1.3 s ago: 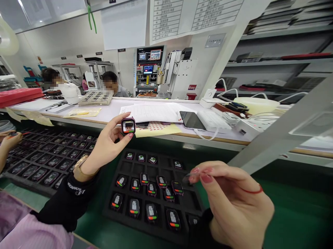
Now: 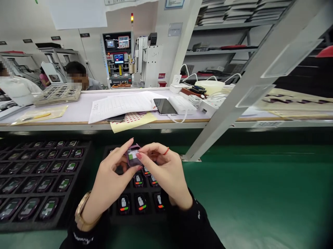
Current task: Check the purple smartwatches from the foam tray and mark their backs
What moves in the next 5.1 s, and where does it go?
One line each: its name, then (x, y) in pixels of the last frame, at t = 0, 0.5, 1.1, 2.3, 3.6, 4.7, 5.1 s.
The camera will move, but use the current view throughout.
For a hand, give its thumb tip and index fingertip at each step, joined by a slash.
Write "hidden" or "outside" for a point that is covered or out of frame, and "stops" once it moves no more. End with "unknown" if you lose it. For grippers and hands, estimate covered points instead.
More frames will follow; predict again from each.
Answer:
purple smartwatch: hidden (122, 153) (123, 156) (131, 154) (139, 152) (125, 148) (121, 159)
left hand: (139, 164)/(133, 139) (139, 165)/(135, 140) (139, 168)/(136, 142) (136, 163)/(132, 139) (129, 161)/(137, 142) (131, 157)/(123, 136) (122, 162)/(117, 151)
right hand: (136, 153)/(137, 154) (137, 152)/(137, 155) (136, 153)/(138, 155) (135, 156)/(125, 144) (138, 153)/(139, 152) (137, 147)/(130, 138) (152, 142)/(153, 124)

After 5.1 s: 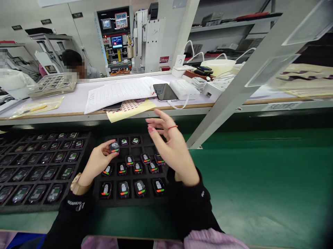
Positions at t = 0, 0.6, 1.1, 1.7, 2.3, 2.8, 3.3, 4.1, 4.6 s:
purple smartwatch: (114, 147) (115, 160) hidden hidden (116, 159) stops
purple smartwatch: (159, 159) (159, 159) (159, 159) (159, 159) (160, 153) (141, 126) (139, 133) (112, 134) (110, 120)
left hand: (120, 151)/(115, 140) (118, 165)/(117, 156) (133, 165)/(132, 152) (136, 163)/(136, 150) (162, 158)/(163, 147) (141, 133)/(140, 115) (140, 140)/(138, 121) (120, 124)/(119, 125) (123, 110)/(120, 120)
right hand: (146, 129)/(148, 110) (166, 126)/(163, 110) (167, 127)/(161, 114) (172, 126)/(162, 119) (176, 125)/(166, 119) (152, 127)/(136, 126) (149, 131)/(148, 143) (128, 115)/(125, 113) (125, 113)/(128, 115)

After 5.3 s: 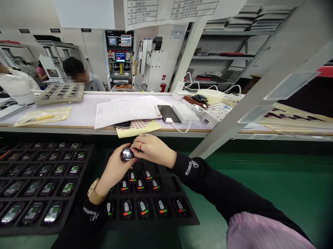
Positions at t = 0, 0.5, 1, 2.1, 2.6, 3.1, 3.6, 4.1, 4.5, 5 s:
purple smartwatch: (127, 154) (129, 170) (155, 244) outside outside outside stops
white pen with red end: hidden hidden hidden (192, 234) (190, 235) (192, 235) (195, 238) (194, 237) (198, 240) (200, 246)
left hand: (135, 159)/(131, 145) (133, 160)/(129, 154) (154, 246)/(151, 213) outside/(160, 231) outside/(160, 231) outside/(160, 230) outside/(161, 230) outside/(161, 230) outside/(160, 230) outside/(160, 229)
right hand: (131, 147)/(133, 149) (153, 114)/(149, 117) unknown

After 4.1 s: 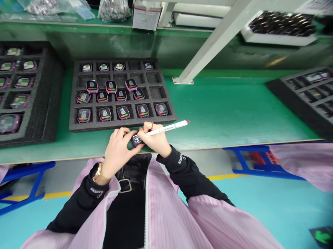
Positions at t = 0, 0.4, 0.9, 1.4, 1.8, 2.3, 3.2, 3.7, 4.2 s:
white pen with red end: (167, 128) (171, 129) (171, 132) (171, 132) (171, 145) (153, 161) (157, 162) (138, 168) (146, 154)
left hand: (140, 143)/(137, 133) (140, 144)/(137, 133) (141, 145)/(137, 132) (142, 145)/(137, 132) (141, 145)/(137, 131) (140, 144)/(136, 132) (140, 144)/(135, 134) (130, 142)/(135, 134) (138, 143)/(134, 133)
right hand: (140, 129)/(149, 136) (141, 128)/(151, 135) (141, 127)/(150, 136) (141, 127)/(150, 136) (142, 127)/(139, 129) (142, 140)/(141, 141) (141, 139)/(142, 139) (136, 142)/(136, 146) (138, 137)/(139, 134)

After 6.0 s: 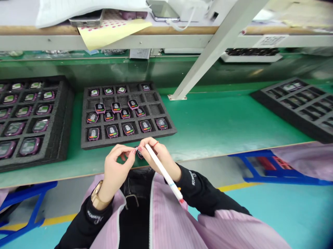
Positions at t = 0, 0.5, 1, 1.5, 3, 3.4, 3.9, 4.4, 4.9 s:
white pen with red end: (164, 173) (154, 175) (157, 165) (168, 89) (97, 53) (136, 54) (158, 162) (186, 144) (169, 140)
left hand: (133, 151)/(135, 153) (133, 153)/(135, 155) (130, 140)/(133, 140) (131, 126)/(136, 125) (82, 23)/(85, 40) (85, 71)/(83, 66) (142, 158)/(140, 142) (145, 158)/(144, 152) (144, 156)/(141, 145)
right hand: (138, 148)/(140, 151) (138, 152)/(137, 155) (136, 138)/(135, 139) (163, 76)/(161, 78) (80, 28)/(82, 37) (102, 33)/(117, 28) (145, 150)/(148, 155) (163, 135)/(153, 141) (143, 142)/(154, 149)

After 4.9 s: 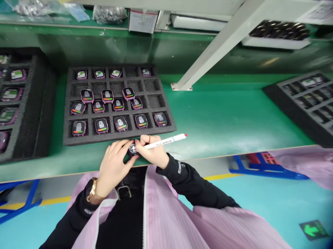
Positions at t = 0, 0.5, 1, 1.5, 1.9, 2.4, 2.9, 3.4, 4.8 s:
white pen with red end: (165, 141) (166, 144) (167, 143) (168, 143) (170, 144) (169, 144) (178, 161) (139, 164) outside
left hand: (136, 155)/(134, 142) (137, 155)/(135, 142) (136, 154)/(135, 142) (136, 154)/(135, 142) (136, 154)/(135, 142) (136, 154)/(135, 141) (137, 154)/(133, 138) (116, 156)/(114, 137) unknown
right hand: (135, 141)/(147, 150) (137, 141)/(148, 150) (137, 141)/(149, 150) (139, 141)/(150, 150) (140, 140)/(151, 149) (141, 142)/(152, 150) (146, 136)/(141, 144) (128, 154)/(132, 143) outside

